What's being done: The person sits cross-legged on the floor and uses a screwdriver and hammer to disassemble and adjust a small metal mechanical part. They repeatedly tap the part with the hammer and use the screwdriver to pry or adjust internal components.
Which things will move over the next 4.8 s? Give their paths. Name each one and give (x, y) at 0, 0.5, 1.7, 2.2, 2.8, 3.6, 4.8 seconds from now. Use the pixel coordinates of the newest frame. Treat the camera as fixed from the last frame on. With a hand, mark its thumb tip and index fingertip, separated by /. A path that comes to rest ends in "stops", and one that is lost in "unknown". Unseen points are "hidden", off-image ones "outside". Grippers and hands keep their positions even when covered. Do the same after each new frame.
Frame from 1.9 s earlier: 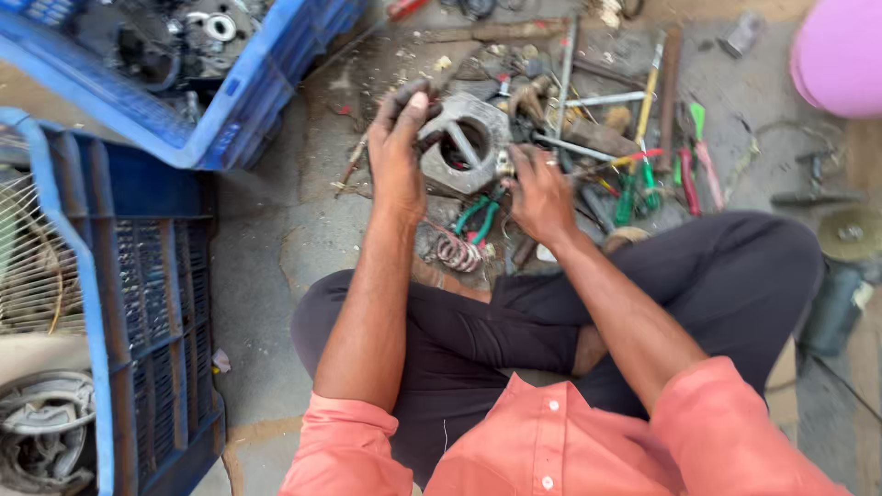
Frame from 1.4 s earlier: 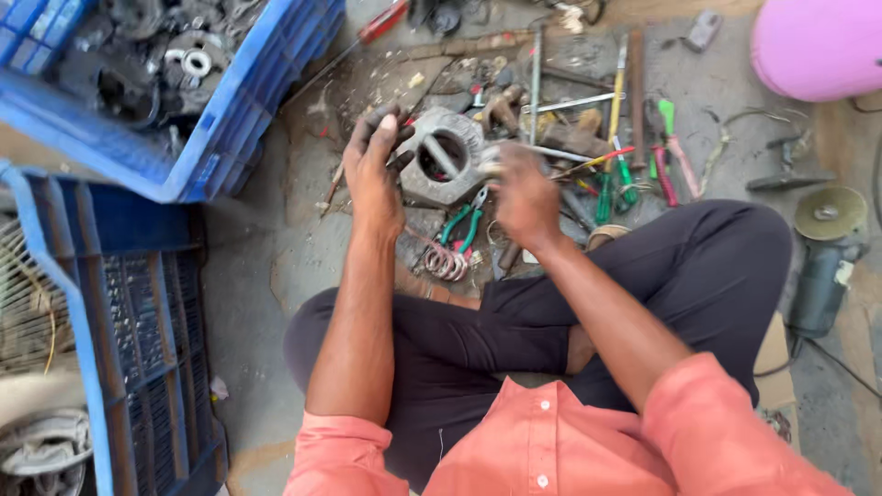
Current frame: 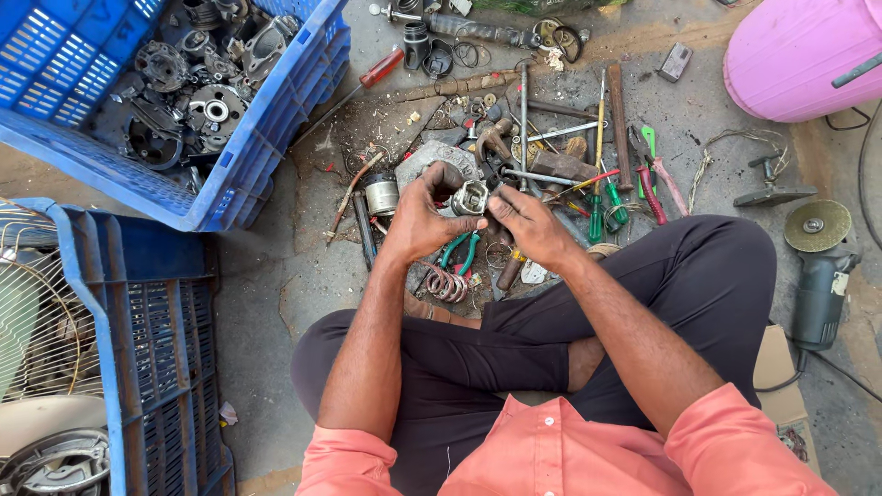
small silver piston: (470, 198) (471, 194) (396, 155) (431, 168) (466, 185) (461, 183) (472, 185)
left hand: (486, 226)/(458, 192) (489, 221)/(473, 179) (415, 159)/(396, 143) (447, 192)/(430, 150) (472, 209)/(464, 164) (436, 167)/(472, 194) (467, 198)/(466, 181)
right hand: (494, 199)/(492, 219) (497, 196)/(492, 212) (525, 218)/(542, 212) (505, 186)/(516, 180) (502, 178)/(478, 182) (464, 214)/(477, 149) (476, 215)/(485, 164)

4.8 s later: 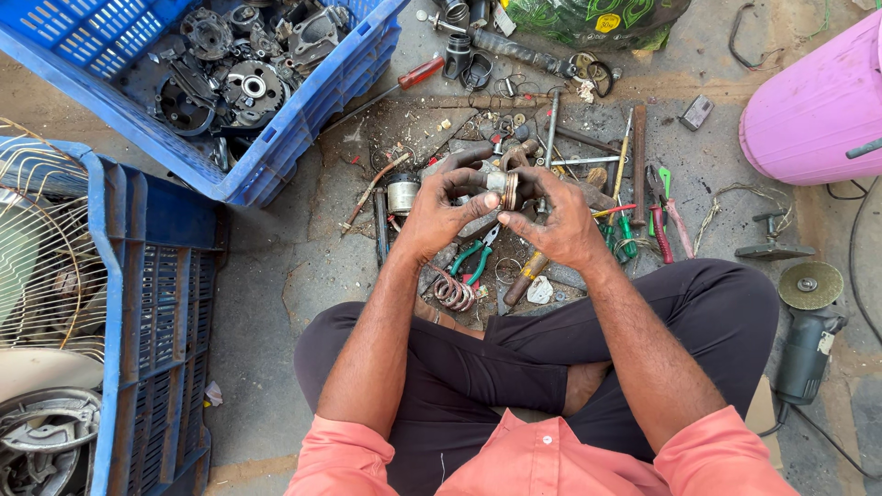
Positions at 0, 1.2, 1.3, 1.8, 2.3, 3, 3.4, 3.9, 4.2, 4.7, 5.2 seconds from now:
small silver piston: (500, 190) (496, 194) (497, 196) (496, 195) (498, 193) (527, 193) (531, 197) (507, 218) (564, 200) (873, 283) (768, 292)
left hand: (497, 202)/(493, 186) (486, 188)/(495, 197) (481, 182)/(497, 196) (464, 169)/(471, 202) (433, 153)/(431, 149) (426, 148)/(420, 135) (426, 147)/(421, 136) (423, 145)/(418, 133) (421, 149)/(415, 136) (404, 151)/(405, 138) (420, 180)/(419, 166)
right hand: (500, 220)/(515, 173) (498, 226)/(510, 168) (497, 228)/(509, 164) (497, 219)/(507, 171) (495, 221)/(514, 191) (551, 194)/(521, 186) (564, 193)/(524, 190) (512, 221)/(505, 201) (568, 217)/(563, 179) (874, 299)/outside (779, 286)/(775, 290)

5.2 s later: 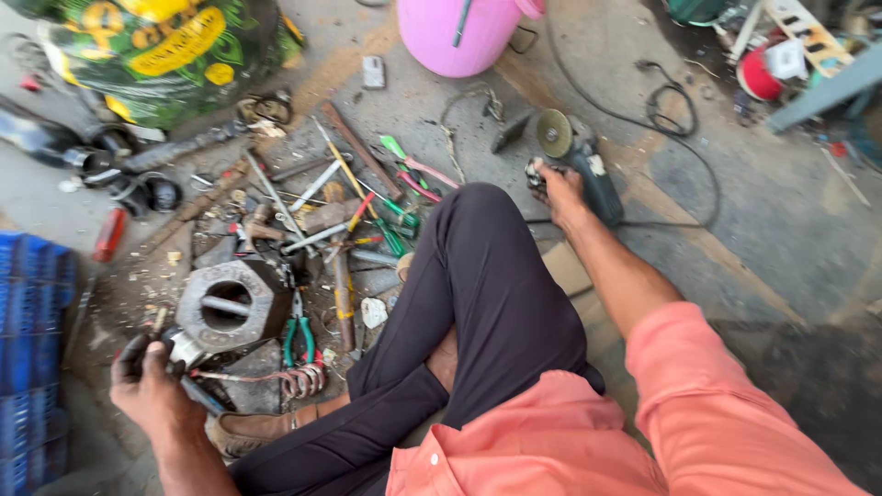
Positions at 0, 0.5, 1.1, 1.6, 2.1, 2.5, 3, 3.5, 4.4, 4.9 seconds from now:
small silver piston: (536, 174) (514, 136) (516, 134) (498, 144) hidden hidden hidden hidden hidden hidden
dark forked metal part: hidden hidden hidden hidden hidden hidden hidden hidden (269, 264) (273, 285)
left hand: (156, 345)/(146, 334) (164, 371)/(159, 369) (189, 363)/(182, 357) (177, 366)/(170, 360) (165, 362)/(158, 358) (163, 356)/(150, 350) (153, 317)/(151, 312) (155, 293)/(152, 285) (181, 287)/(175, 274) (268, 316)/(236, 268)
right hand: (537, 165)/(540, 168) (503, 131)/(516, 131) (505, 145)/(530, 130) (498, 164)/(506, 136) (129, 212)/(81, 144) (288, 300)/(269, 271) (320, 240)/(315, 221) (300, 234)/(289, 217) (282, 264)/(273, 251) (305, 256)/(293, 260)

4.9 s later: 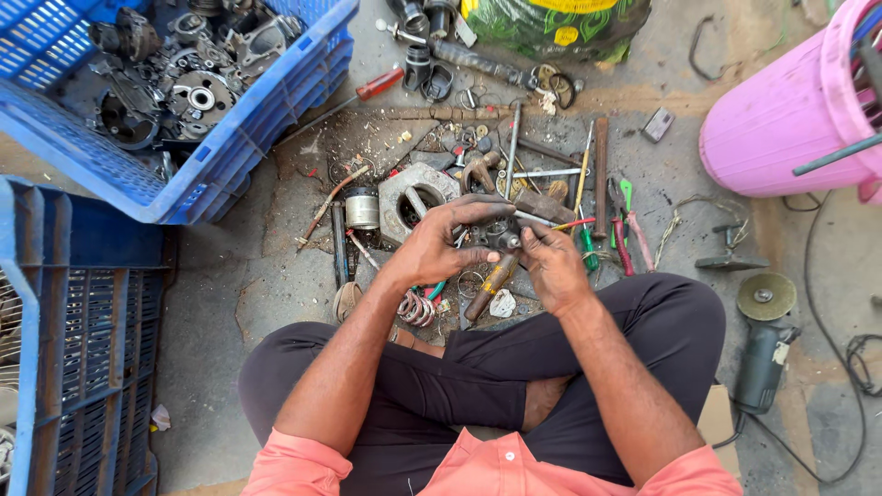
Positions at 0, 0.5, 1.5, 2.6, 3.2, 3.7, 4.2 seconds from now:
dark forked metal part: (499, 236) (494, 218) (488, 227) (512, 246) (493, 238) (490, 234) (438, 199)
left hand: (496, 264)/(510, 208) (493, 244)/(490, 199) (478, 241)/(487, 191) (486, 238)/(472, 247) (476, 218)/(471, 249) (475, 225)/(467, 239) (418, 217)/(417, 196)
right hand: (527, 229)/(510, 222) (528, 235)/(503, 234) (504, 259)/(506, 266) (550, 224)/(529, 244) (536, 230)/(513, 244) (505, 235)/(498, 223) (466, 198)/(468, 202)

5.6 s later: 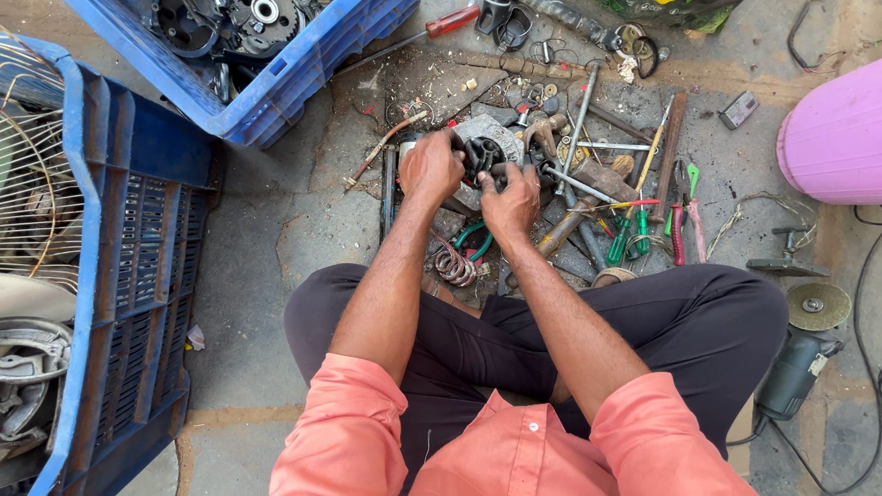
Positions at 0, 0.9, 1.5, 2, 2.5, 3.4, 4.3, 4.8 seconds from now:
dark forked metal part: (481, 157) (480, 167) (476, 167) (474, 165) (465, 157) (473, 156) (468, 157) (450, 154)
left hand: (461, 156)/(454, 148) (458, 165)/(469, 161) (460, 187)/(477, 160) (452, 175)/(477, 143) (440, 174)/(463, 132) (456, 179)/(476, 153) (464, 181)/(484, 146) (443, 167)/(436, 139)
right hand: (479, 178)/(493, 181) (508, 231)/(514, 221) (513, 232)/(519, 223) (509, 231)/(516, 221) (508, 230)/(516, 219) (516, 224)/(523, 215) (535, 214)/(543, 206) (538, 215)/(546, 204)

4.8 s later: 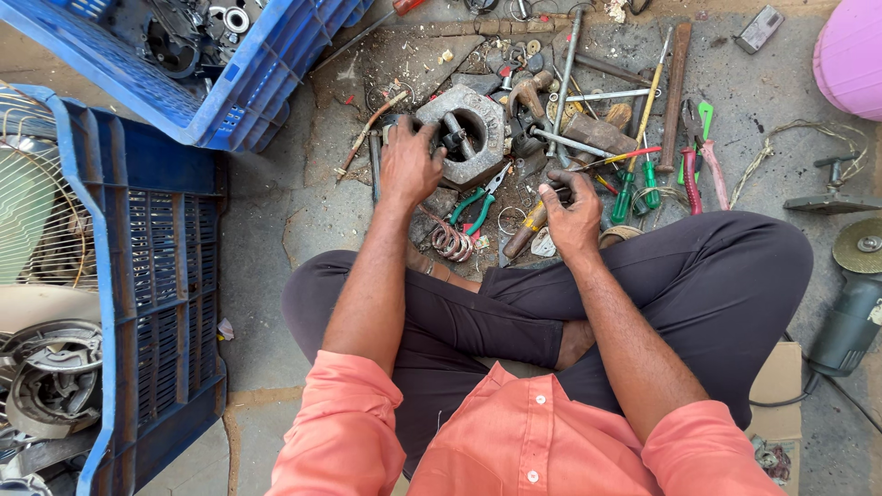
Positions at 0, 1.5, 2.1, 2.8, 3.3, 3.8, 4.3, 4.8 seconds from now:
dark forked metal part: (448, 141) (468, 142) (467, 140) (468, 145) (468, 144) (460, 137) (459, 135) (449, 135)
left hand: (442, 155)/(433, 127) (463, 159)/(469, 147) (470, 157)/(457, 123) (452, 157)/(473, 137) (454, 163)/(473, 126) (443, 147)/(448, 107) (457, 142)/(455, 128) (451, 138)/(444, 125)
right hand: (543, 189)/(551, 177) (540, 189)/(549, 177) (539, 190)/(547, 179) (541, 189)/(549, 179) (540, 192)/(548, 180) (544, 190)/(553, 178) (565, 173)/(578, 159) (638, 133)/(647, 123)

